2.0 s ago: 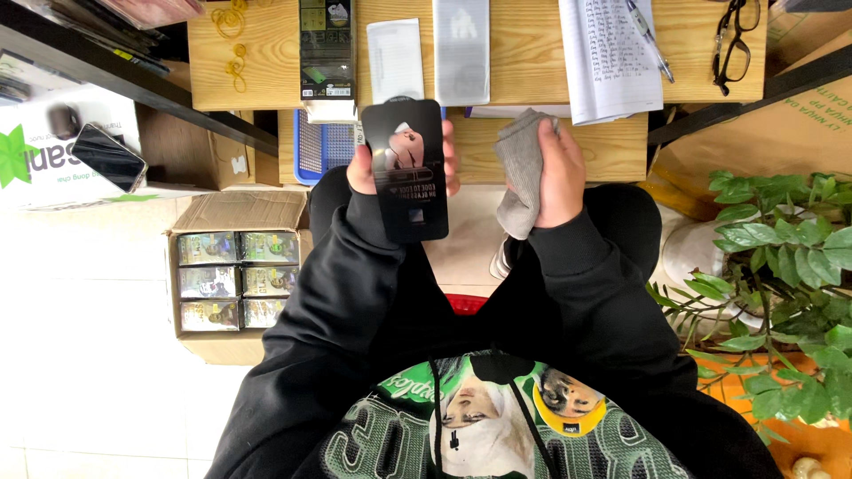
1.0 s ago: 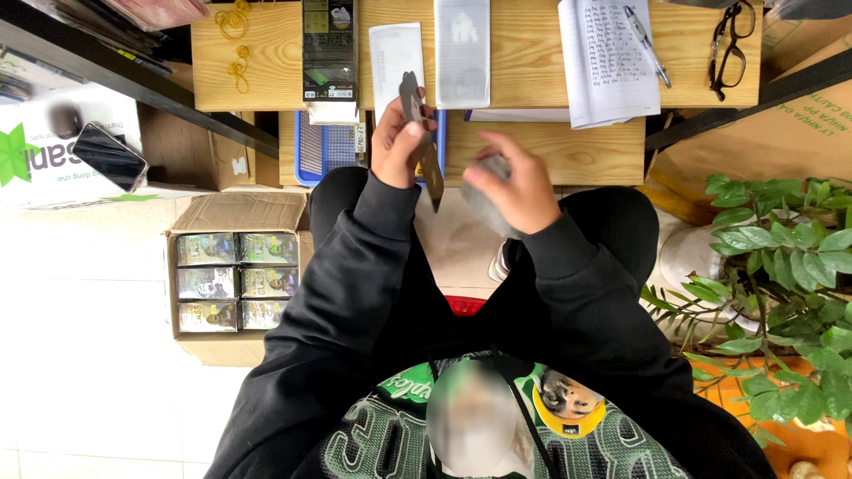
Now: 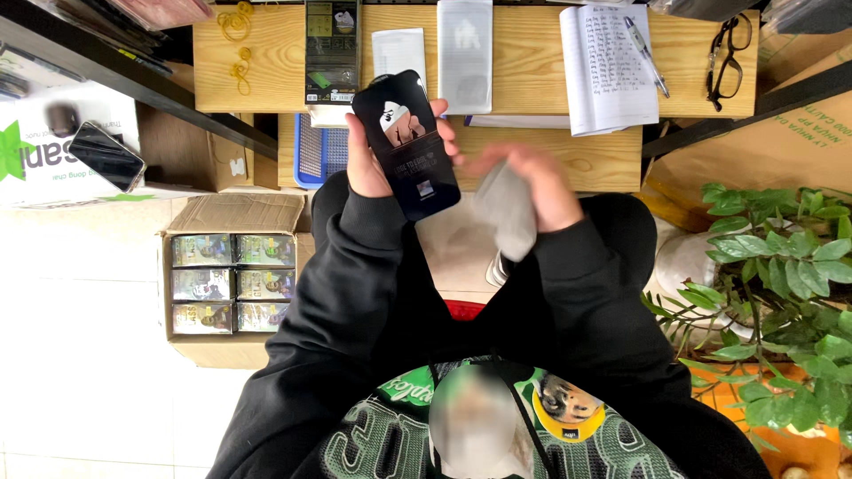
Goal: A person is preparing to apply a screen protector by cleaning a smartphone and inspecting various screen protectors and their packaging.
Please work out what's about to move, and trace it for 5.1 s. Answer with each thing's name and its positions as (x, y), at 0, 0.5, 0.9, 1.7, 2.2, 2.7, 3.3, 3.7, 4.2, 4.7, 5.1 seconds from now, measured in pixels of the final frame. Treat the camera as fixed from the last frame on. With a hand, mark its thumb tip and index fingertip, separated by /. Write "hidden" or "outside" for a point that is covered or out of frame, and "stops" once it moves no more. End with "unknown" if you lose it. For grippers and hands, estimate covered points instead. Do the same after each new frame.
black screen protector with gorilla print: (407, 146) (452, 172) (442, 166) (454, 187) (444, 132) (400, 135) (465, 183) (413, 146) (445, 161) (465, 210) (450, 152)
grey cleaning cloth: (507, 209) (510, 153) (528, 136) (470, 134) (457, 168) (428, 213) (505, 128) (458, 182) (476, 152) (486, 135) (459, 154)
left hand: (345, 119)/(445, 101) (414, 129)/(481, 120) (408, 126)/(467, 128) (439, 139)/(470, 120) (418, 159)/(445, 144) (348, 115)/(415, 104) (447, 150)/(483, 135) (369, 120)/(422, 99) (422, 131)/(461, 121) (461, 145)/(475, 131) (428, 139)/(465, 125)
right hand: (506, 156)/(476, 152) (510, 147)/(555, 91) (524, 134)/(529, 126) (485, 147)/(474, 123) (450, 192)/(430, 169) (451, 215)/(429, 201) (484, 112)/(505, 109) (451, 174)/(471, 177) (468, 137)/(484, 139) (486, 130)/(496, 130) (446, 159)/(467, 154)

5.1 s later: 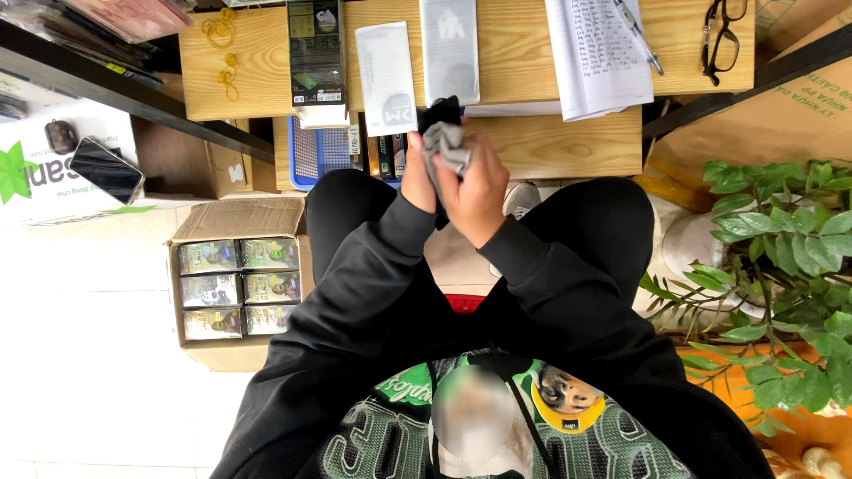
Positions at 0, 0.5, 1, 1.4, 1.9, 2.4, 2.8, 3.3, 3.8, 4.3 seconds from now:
black screen protector with gorilla print: (441, 146) (392, 132) (454, 172) (450, 228) (431, 152) (412, 149) (438, 169) (462, 209) (460, 211) (441, 148)
grey cleaning cloth: (446, 149) (413, 206) (531, 124) (457, 148) (435, 225) (461, 253) (521, 168) (466, 146) (477, 150) (455, 206)
left hand: (417, 135)/(455, 118) (341, 108)/(390, 118) (418, 131)/(491, 138) (420, 142)/(482, 151) (397, 118)/(452, 116) (359, 109)/(431, 110) (397, 121)/(466, 137) (441, 137)/(467, 132) (438, 143)/(472, 137) (396, 134)/(464, 126)
right hand: (433, 155)/(455, 149) (416, 212)/(435, 202) (544, 127)/(538, 118) (451, 172)/(429, 157) (443, 241)/(414, 232) (481, 226)/(472, 215) (550, 153)/(559, 133) (470, 161)/(464, 142) (472, 168)/(462, 144) (443, 230)/(423, 217)

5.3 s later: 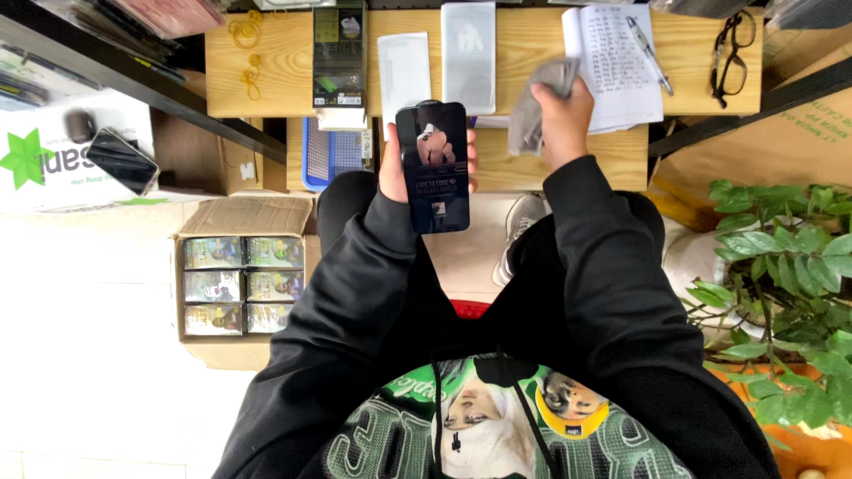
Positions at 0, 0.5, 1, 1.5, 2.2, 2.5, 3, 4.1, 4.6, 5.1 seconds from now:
black screen protector with gorilla print: (435, 168) (442, 171) (457, 181) (475, 192) (552, 141) (547, 149) (548, 146) (532, 155) (557, 137) (572, 132)
grey cleaning cloth: (538, 104) (533, 77) (558, 60) stops
white protector sleeve: (405, 75) (405, 75) (405, 75) (405, 75) (405, 75) (412, 69) (451, 82) (483, 128) (474, 126) (487, 135)
left hand: (386, 126)/(474, 136) (393, 128)/(482, 143) (418, 131)/(495, 148) (443, 136)/(504, 176) (387, 128)/(393, 121) (403, 135)/(391, 115) (390, 119)/(369, 111) (458, 138)/(460, 142) (461, 147)/(459, 128) (464, 145)/(460, 153)
right hand: (535, 85)/(543, 79) (551, 76)/(564, 28) (517, 125)/(473, 93) (518, 157)/(463, 109) (615, 93)/(561, 59) (605, 101)/(552, 70) (606, 93)/(548, 68) (556, 124)/(517, 89) (609, 90)/(559, 63) (636, 87)/(578, 54)

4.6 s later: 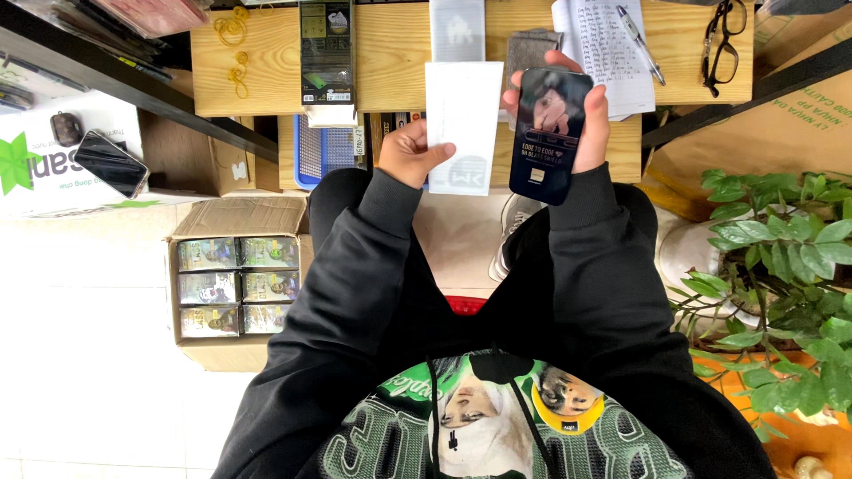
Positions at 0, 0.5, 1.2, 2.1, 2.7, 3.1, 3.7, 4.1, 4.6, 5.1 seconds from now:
black screen protector with gorilla print: (549, 136) (564, 130) (554, 139) (533, 157) (527, 166) (519, 174) (526, 171) (526, 165) stops
white protector sleeve: (462, 128) (472, 137) (475, 137) (468, 139) (466, 145) (466, 150) (471, 156) (469, 150) (470, 147) (465, 143)
left hand: (454, 147)/(452, 128) (457, 145)/(453, 153) (456, 153)/(450, 151) (451, 155)/(441, 153) (447, 158)/(443, 152) (455, 159)/(458, 152) (459, 160)/(450, 159) (458, 160)/(452, 158) (458, 157)/(451, 155) (454, 150)/(446, 153)
right hand: (599, 87)/(549, 61) (626, 83)/(568, 51) (602, 95)/(553, 62) (534, 132)/(515, 81) (519, 150)/(504, 91) (506, 159)/(490, 100) (511, 149)/(500, 86) (525, 135)/(508, 76) (519, 136)/(507, 77) (525, 137)/(515, 68)

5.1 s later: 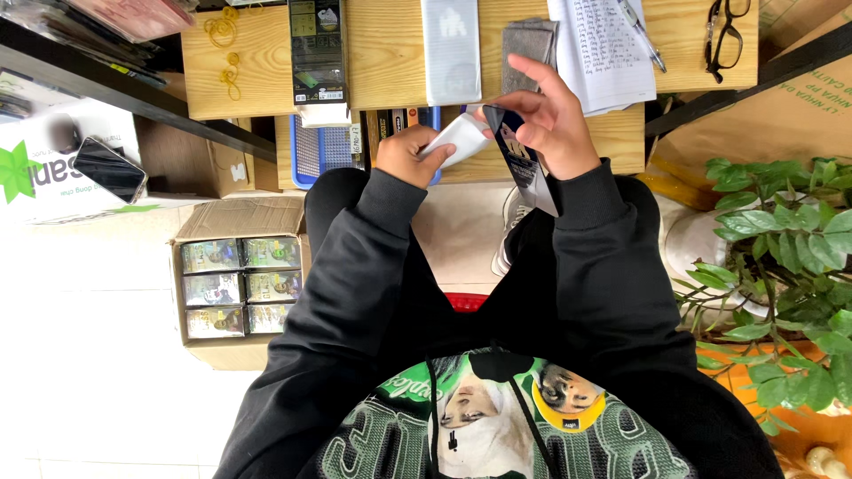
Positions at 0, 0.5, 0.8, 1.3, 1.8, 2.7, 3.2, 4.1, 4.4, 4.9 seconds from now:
black screen protector with gorilla print: (523, 160) (520, 164) (527, 157) (597, 107) (562, 116) (553, 105) (512, 111) hidden hidden hidden
white protector sleeve: (457, 140) (459, 143) (464, 146) (473, 171) (482, 205) (495, 219) (492, 201) (468, 178) (466, 176) (440, 107)
left hand: (449, 146)/(442, 149) (452, 149)/(447, 148) (454, 154)/(446, 153) (469, 178)/(457, 175) (486, 208)/(484, 202) (485, 169)/(495, 165) (472, 153)/(475, 166) (467, 146)/(461, 139) (464, 145)/(457, 136) (392, 110)/(371, 91)
right hand: (518, 132)/(508, 60) (506, 133)/(502, 64) (520, 123)/(515, 55) (681, 60)/(617, 16) (631, 61)/(570, 28) (621, 60)/(582, 22) (550, 78)/(515, 62) (475, 134)/(474, 121) (471, 133)/(469, 115) (470, 118)/(481, 111)

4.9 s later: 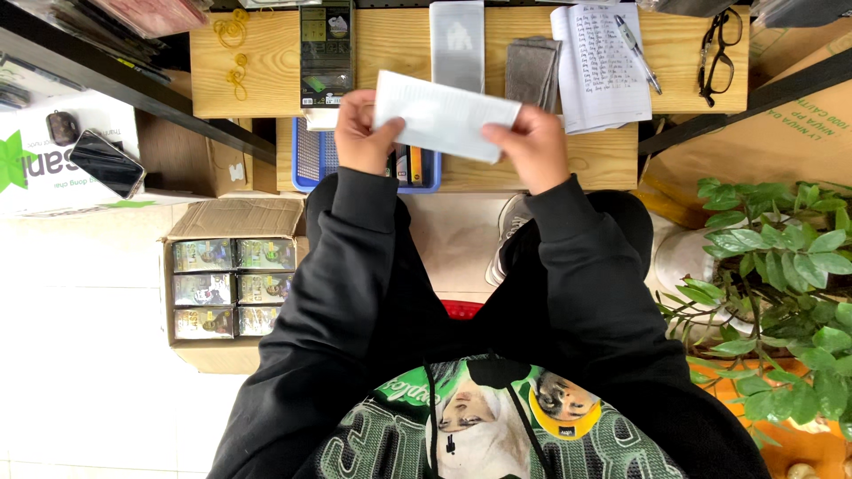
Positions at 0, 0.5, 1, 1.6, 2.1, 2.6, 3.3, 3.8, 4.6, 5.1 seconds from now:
white protector sleeve: (446, 117) (460, 134) (457, 123) (442, 120) (460, 123) (463, 129) (466, 103) (459, 65) (454, 92) (468, 76)
white sleeved screen protector: (457, 48) (457, 48) (457, 48) (457, 48) (457, 48) (457, 48) (457, 48) (457, 48) (445, 88) (463, 82)
left hand: (398, 118)/(379, 99) (452, 138)/(409, 122) (431, 127)/(407, 115) (409, 118)/(361, 75) (445, 136)/(415, 120) (450, 137)/(411, 130) (428, 111)/(390, 82) (443, 142)/(448, 125) (446, 108)/(424, 99) (460, 104)/(438, 82)
right hand: (476, 129)/(486, 123) (463, 135)/(514, 117) (477, 125)/(505, 113) (463, 160)/(492, 87) (476, 123)/(502, 118) (462, 132)/(516, 120) (500, 110)/(503, 112) (462, 118)/(453, 98) (469, 108)/(484, 97) (479, 104)/(485, 92)

